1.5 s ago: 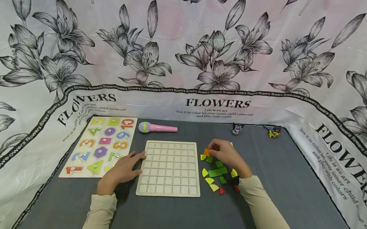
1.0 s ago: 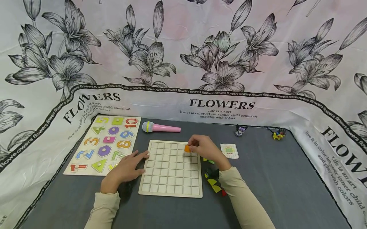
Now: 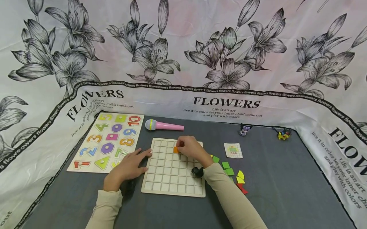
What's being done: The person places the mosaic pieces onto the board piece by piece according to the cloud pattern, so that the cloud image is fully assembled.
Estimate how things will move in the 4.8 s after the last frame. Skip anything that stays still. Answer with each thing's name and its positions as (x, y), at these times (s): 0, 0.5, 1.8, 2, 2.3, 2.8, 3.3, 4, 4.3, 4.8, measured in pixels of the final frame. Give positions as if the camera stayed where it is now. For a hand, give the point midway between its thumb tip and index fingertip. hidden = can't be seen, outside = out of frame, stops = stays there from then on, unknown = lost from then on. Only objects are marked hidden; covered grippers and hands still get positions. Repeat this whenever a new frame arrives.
yellow quarter-circle mosaic piece: (209, 157) (209, 157) (209, 157) (209, 157) (207, 154) (201, 147) (191, 145) (184, 148) stops
right hand: (181, 148) (181, 147) (210, 156) (210, 157) (209, 153) (203, 144) (194, 143) (188, 147) stops

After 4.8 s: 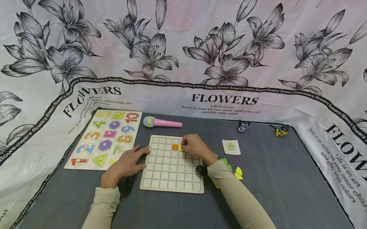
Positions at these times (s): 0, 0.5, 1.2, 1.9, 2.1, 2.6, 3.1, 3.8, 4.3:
yellow quarter-circle mosaic piece: (239, 170) (239, 170) (239, 170) (239, 170) (240, 169) (237, 166) (220, 157) (195, 152) (189, 154)
right hand: (185, 147) (193, 143) (222, 152) (239, 167) (240, 170) (239, 164) (223, 156) (199, 151) (193, 152)

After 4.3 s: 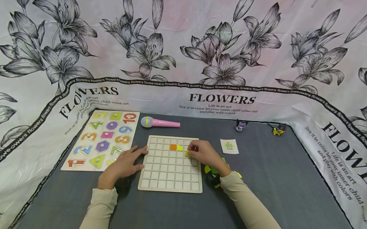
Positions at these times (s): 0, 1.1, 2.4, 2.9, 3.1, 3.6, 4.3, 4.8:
yellow quarter-circle mosaic piece: (239, 175) (239, 175) (239, 175) (239, 175) (237, 174) (238, 175) (228, 170) (215, 167)
right hand: (191, 152) (190, 153) (230, 160) (239, 167) (239, 171) (239, 174) (228, 167) (217, 165)

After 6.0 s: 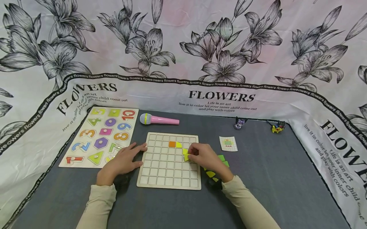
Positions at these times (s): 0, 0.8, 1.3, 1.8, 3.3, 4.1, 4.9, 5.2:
yellow quarter-circle mosaic piece: (206, 166) (206, 166) (206, 166) (206, 166) (198, 156) (177, 148) (165, 142) (164, 142)
right hand: (191, 156) (189, 156) (191, 154) (203, 156) (201, 155) (181, 146) (168, 141) (168, 141)

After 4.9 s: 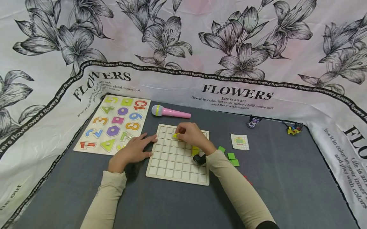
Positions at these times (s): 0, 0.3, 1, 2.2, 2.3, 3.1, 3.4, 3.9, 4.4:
yellow quarter-circle mosaic piece: (220, 171) (220, 171) (220, 171) (220, 171) (220, 171) (220, 171) (218, 165) (209, 157) (195, 150)
right hand: (179, 135) (179, 136) (180, 132) (220, 155) (221, 160) (220, 171) (218, 166) (210, 157) (196, 150)

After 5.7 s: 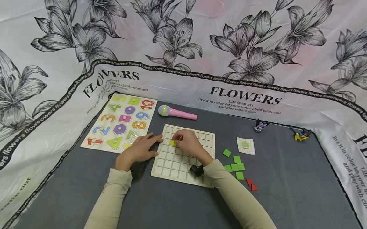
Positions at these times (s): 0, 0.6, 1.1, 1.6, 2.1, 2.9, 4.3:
yellow quarter-circle mosaic piece: (229, 181) (229, 181) (229, 181) (229, 181) (229, 181) (229, 181) (211, 165)
right hand: (177, 140) (176, 141) (182, 137) (192, 140) (205, 147) (228, 170) (211, 165)

